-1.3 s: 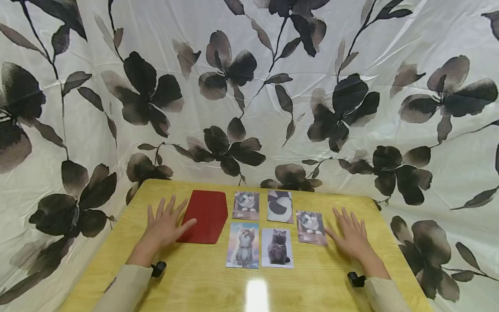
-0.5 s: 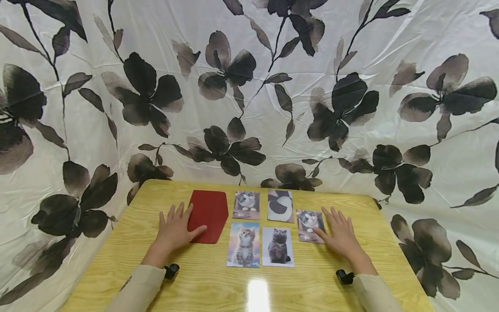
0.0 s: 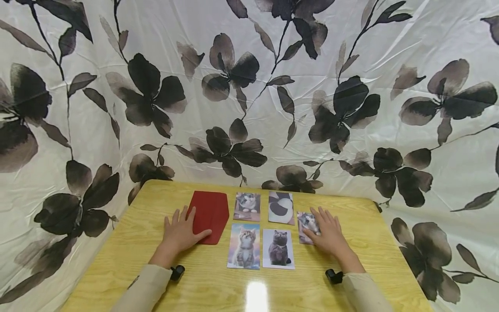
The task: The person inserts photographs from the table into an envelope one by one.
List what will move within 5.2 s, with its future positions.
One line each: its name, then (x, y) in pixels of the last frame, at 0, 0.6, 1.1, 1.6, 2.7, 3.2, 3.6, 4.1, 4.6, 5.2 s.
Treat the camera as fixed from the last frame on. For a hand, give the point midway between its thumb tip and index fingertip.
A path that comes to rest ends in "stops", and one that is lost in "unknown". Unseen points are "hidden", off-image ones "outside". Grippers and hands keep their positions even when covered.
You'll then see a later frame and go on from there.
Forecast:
red envelope: (206, 218) (207, 217) (207, 216) (206, 215) (211, 211) (212, 211) (211, 212) (212, 212) (213, 211) (216, 210)
gray and white close-up photo: (281, 208) (281, 208) (281, 208) (281, 208) (281, 208) (281, 208) (281, 209) (281, 207) (279, 204) (271, 198)
right hand: (299, 217) (287, 215) (283, 214) (281, 213) (281, 220) (280, 221) (281, 221) (284, 217) (283, 212) (275, 211)

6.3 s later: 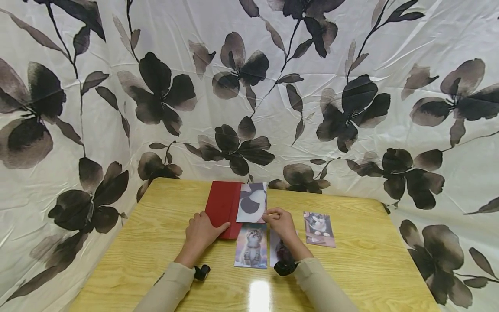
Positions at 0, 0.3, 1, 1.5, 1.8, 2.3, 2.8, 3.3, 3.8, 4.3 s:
gray and white close-up photo: (252, 203) (249, 203) (243, 203) (241, 202) (239, 202) (239, 202) (238, 201) (236, 202) stops
right hand: (256, 214) (254, 213) (248, 211) (244, 210) (239, 209) (236, 210) (233, 209) (229, 210) (228, 211) (243, 205)

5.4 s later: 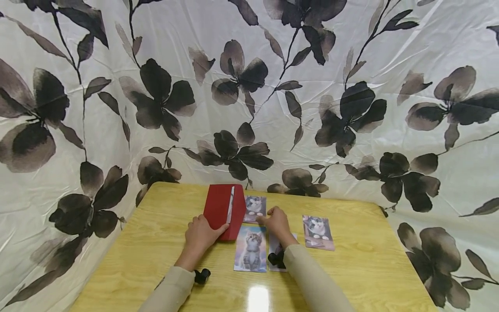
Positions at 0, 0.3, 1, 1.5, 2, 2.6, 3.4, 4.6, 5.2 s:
gray and white kitten photo: (254, 209) (254, 209) (256, 210) (255, 210) (259, 203) (264, 194) (250, 204) (244, 207) (241, 206)
right hand: (256, 215) (254, 216) (255, 218) (257, 213) (262, 210) (267, 204) (253, 212) (247, 214) (243, 212)

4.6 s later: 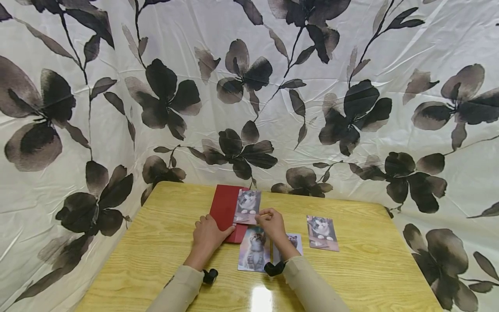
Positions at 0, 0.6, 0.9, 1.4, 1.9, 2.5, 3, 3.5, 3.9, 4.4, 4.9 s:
gray and white kitten photo: (247, 207) (245, 206) (244, 206) (242, 204) (240, 204) (242, 203) (242, 203) (241, 202) stops
right hand: (250, 214) (246, 212) (243, 211) (239, 209) (237, 209) (237, 209) (237, 208) (234, 208) (237, 207) (248, 208) (268, 210)

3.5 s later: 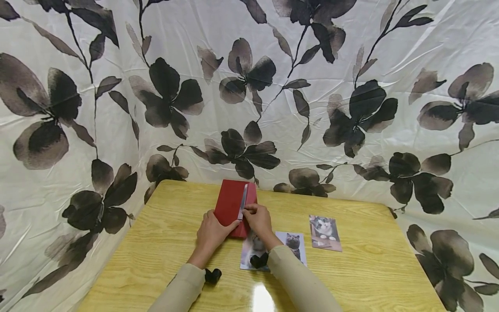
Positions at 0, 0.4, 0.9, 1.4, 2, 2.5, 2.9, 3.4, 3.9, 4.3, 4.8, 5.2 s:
right hand: (237, 208) (239, 207) (250, 208) (271, 211) (297, 216) (316, 225) (325, 232) stops

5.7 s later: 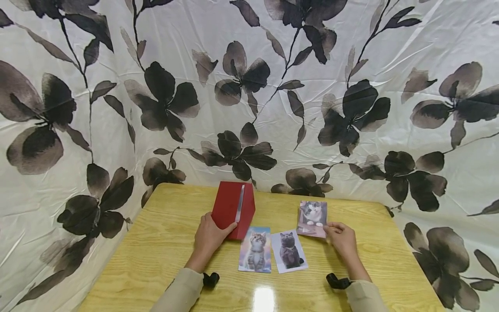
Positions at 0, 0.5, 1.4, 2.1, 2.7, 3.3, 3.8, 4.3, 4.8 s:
gray and white kitten photo: (313, 219) (304, 210) (277, 203) (258, 203) (251, 205) (247, 205) (245, 205) (242, 205) (240, 204)
right hand: (317, 225) (309, 217) (282, 208) (263, 208) (255, 209) (247, 209) (243, 210) (239, 210) (235, 210)

